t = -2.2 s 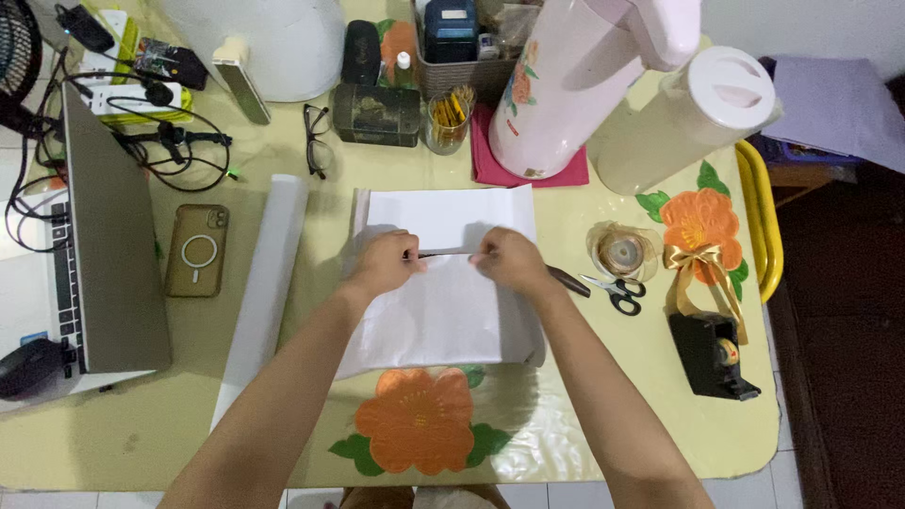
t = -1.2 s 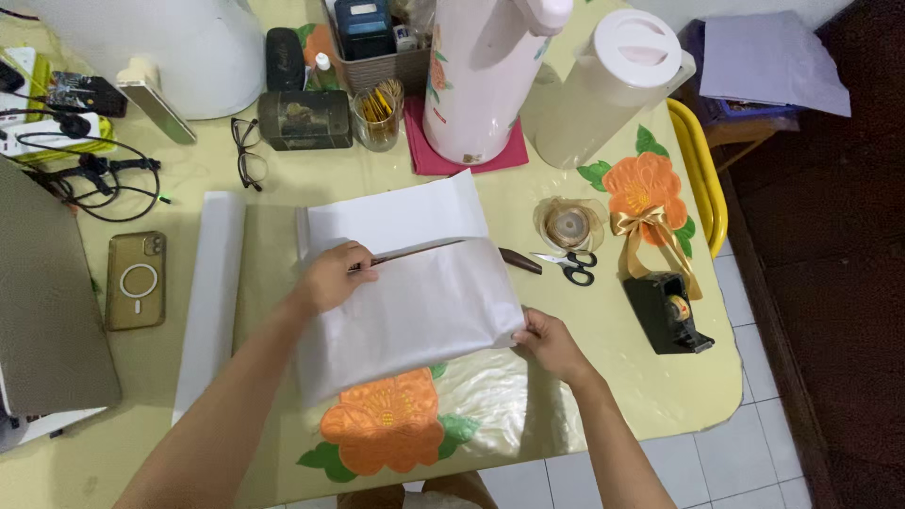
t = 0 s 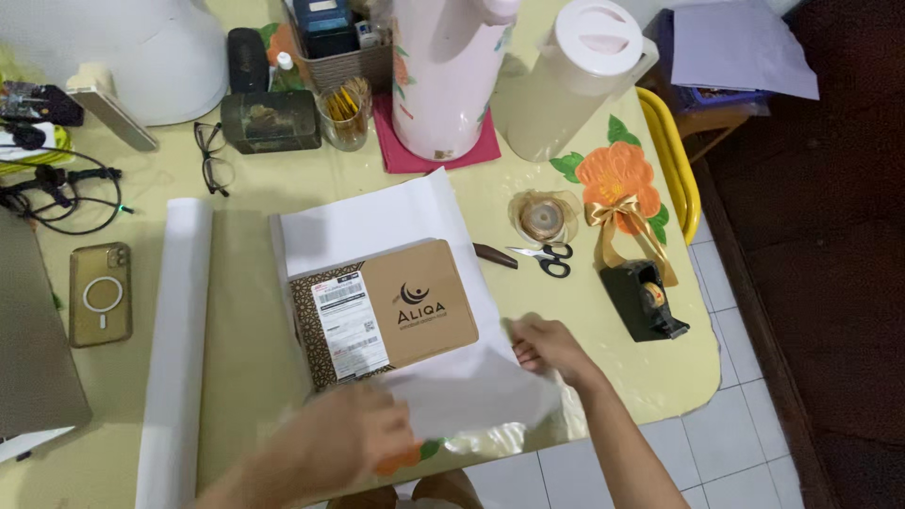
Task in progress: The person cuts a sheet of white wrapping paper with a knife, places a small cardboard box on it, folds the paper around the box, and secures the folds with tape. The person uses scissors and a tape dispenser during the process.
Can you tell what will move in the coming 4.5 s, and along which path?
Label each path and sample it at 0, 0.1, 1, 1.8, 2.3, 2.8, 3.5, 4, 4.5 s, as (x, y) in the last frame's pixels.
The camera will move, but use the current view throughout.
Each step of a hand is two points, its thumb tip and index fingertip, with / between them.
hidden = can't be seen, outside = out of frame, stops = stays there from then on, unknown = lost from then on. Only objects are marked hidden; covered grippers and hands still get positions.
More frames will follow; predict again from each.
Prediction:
white wrapping paper sheet: (403, 304) (408, 325) (364, 302) (378, 299) (395, 311) (388, 322) (369, 323) (386, 319) (389, 329)
left hand: (381, 454)/(395, 449) (399, 493)/(399, 483) (359, 303)/(340, 297) (288, 361)/(282, 358) (328, 404)/(313, 407) (309, 437)/(304, 434) (302, 479)/(292, 456) (313, 411)/(307, 405) (298, 344)/(282, 318)
right hand: (519, 327)/(515, 342) (502, 335)/(511, 347) (376, 330)/(381, 276) (380, 293)/(380, 281) (393, 304)/(395, 296) (401, 342)/(397, 343) (410, 373)/(403, 366) (380, 307)/(389, 300) (380, 324)/(396, 314)

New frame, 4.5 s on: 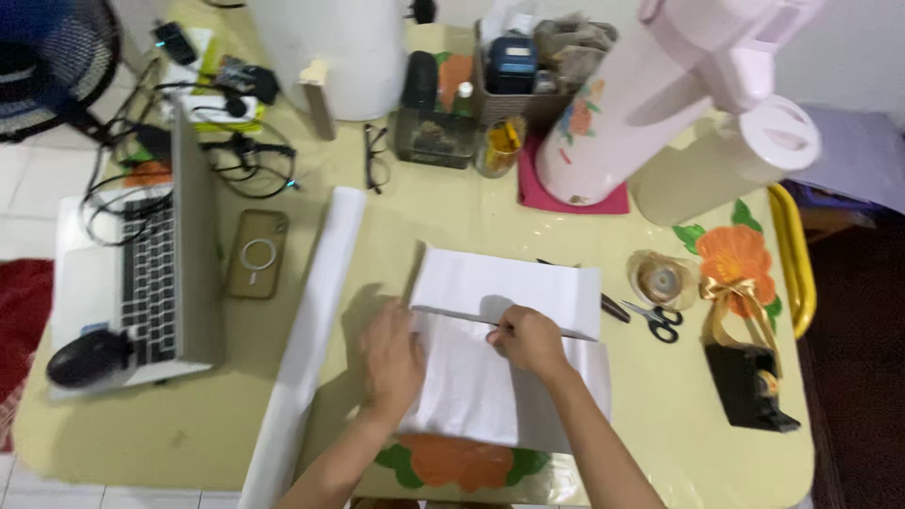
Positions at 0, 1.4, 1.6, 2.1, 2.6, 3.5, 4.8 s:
white wrapping paper sheet: (502, 346) (492, 347) (491, 348) (491, 349) (487, 346) (483, 363) (486, 368)
left hand: (418, 340)/(411, 313) (443, 333)/(421, 316) (430, 336)/(412, 316) (421, 340)/(409, 323) (423, 325)/(408, 320) (422, 335)/(427, 329) (469, 328)/(464, 307)
right hand: (489, 339)/(505, 333) (548, 338)/(558, 342) (548, 340)/(559, 343) (546, 339)/(556, 341) (545, 333)/(553, 334) (537, 346)/(524, 335) (498, 339)/(502, 341)

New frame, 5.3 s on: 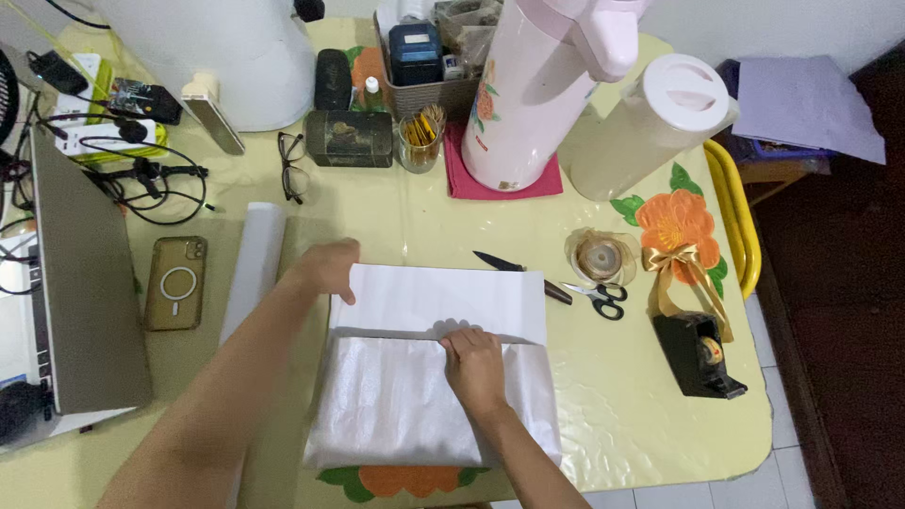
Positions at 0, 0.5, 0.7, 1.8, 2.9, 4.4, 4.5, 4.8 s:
white wrapping paper sheet: (436, 365) (432, 371) (433, 372) (444, 394) (439, 401) (428, 404) (430, 403) (436, 401)
left hand: (351, 305)/(352, 264) (342, 319)/(349, 305) (345, 323)/(375, 297) (426, 371)/(431, 359) (414, 345)/(411, 345) (300, 352)/(324, 334) (334, 361)/(367, 321) (434, 381)/(446, 332)
right hand: (443, 340)/(446, 345) (442, 343)/(445, 344) (442, 343)/(446, 343) (492, 351)/(531, 317) (437, 415)/(444, 363) (467, 384)/(468, 361) (468, 387)/(464, 365) (471, 388)/(464, 371)

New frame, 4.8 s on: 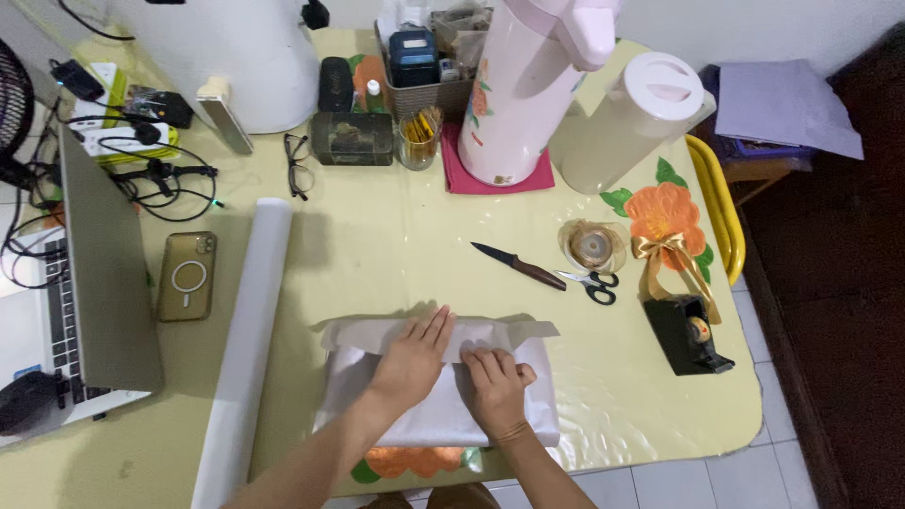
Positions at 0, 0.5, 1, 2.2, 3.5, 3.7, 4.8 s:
white wrapping paper sheet: (438, 382) (450, 380) (451, 379) (437, 382) (441, 378) (442, 378) (433, 409)
left hand: (436, 364)/(448, 316) (430, 361)/(452, 323) (431, 358)/(452, 326) (340, 359)/(352, 342) (441, 382)/(429, 332) (441, 380)/(430, 331) (437, 344)/(451, 327)
right hand: (472, 370)/(465, 352) (541, 342)/(552, 300) (561, 344)/(552, 330) (449, 391)/(457, 350) (467, 372)/(474, 338) (485, 376)/(492, 345) (501, 450)/(512, 443)

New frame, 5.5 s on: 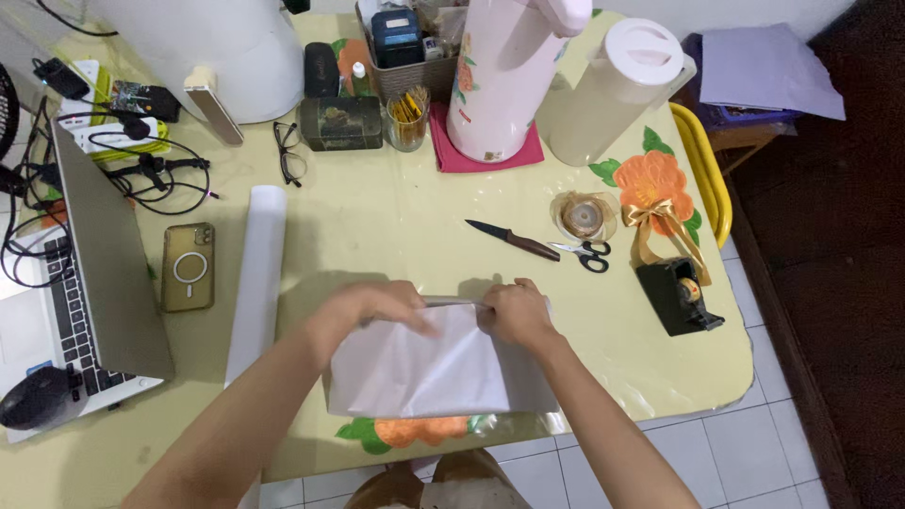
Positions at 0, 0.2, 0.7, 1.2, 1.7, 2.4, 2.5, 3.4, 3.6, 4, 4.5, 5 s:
white wrapping paper sheet: (438, 359) (438, 358) (440, 356) (449, 358) (453, 355) (458, 352) (458, 353) (471, 356) (473, 355) (469, 359) (466, 368) (469, 395)
left hand: (427, 335)/(405, 330) (408, 316)/(398, 302) (401, 307)/(399, 301) (472, 314)/(466, 299) (468, 297)/(464, 300) (468, 302)/(462, 304) (467, 301)/(460, 303) (492, 308)/(485, 299) (490, 305)/(483, 300) (483, 297)/(476, 304) (481, 318)/(484, 292) (489, 325)/(473, 274)
right hand: (489, 315)/(492, 313) (493, 311)/(492, 312) (488, 309)/(495, 312) (491, 310)/(500, 310) (503, 312)/(507, 301) (527, 316)/(537, 305) (532, 311)/(546, 315) (544, 298)/(554, 311) (535, 303)/(549, 289) (520, 336)/(523, 319) (500, 417)/(490, 370) (492, 389)/(525, 334)

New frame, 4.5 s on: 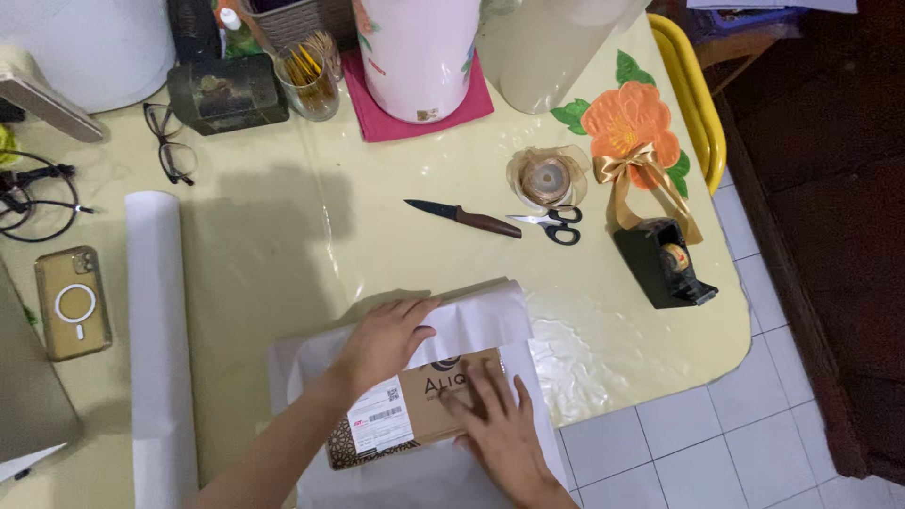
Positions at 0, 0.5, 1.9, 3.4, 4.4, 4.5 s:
white wrapping paper sheet: (417, 396) (420, 430) (406, 433) (397, 418) (401, 411) (404, 409)
small brown Aliqa cardboard box: (417, 407) (413, 392) (405, 386) (409, 394) stops
left hand: (432, 332)/(433, 299) (441, 340)/(416, 282) (430, 430)/(421, 326) (363, 333)/(353, 298) (278, 340)/(263, 329) (282, 346)/(259, 343)
right hand: (465, 442)/(446, 393) (455, 408)/(486, 345) (431, 421)/(447, 362) (415, 361)/(420, 322) stops

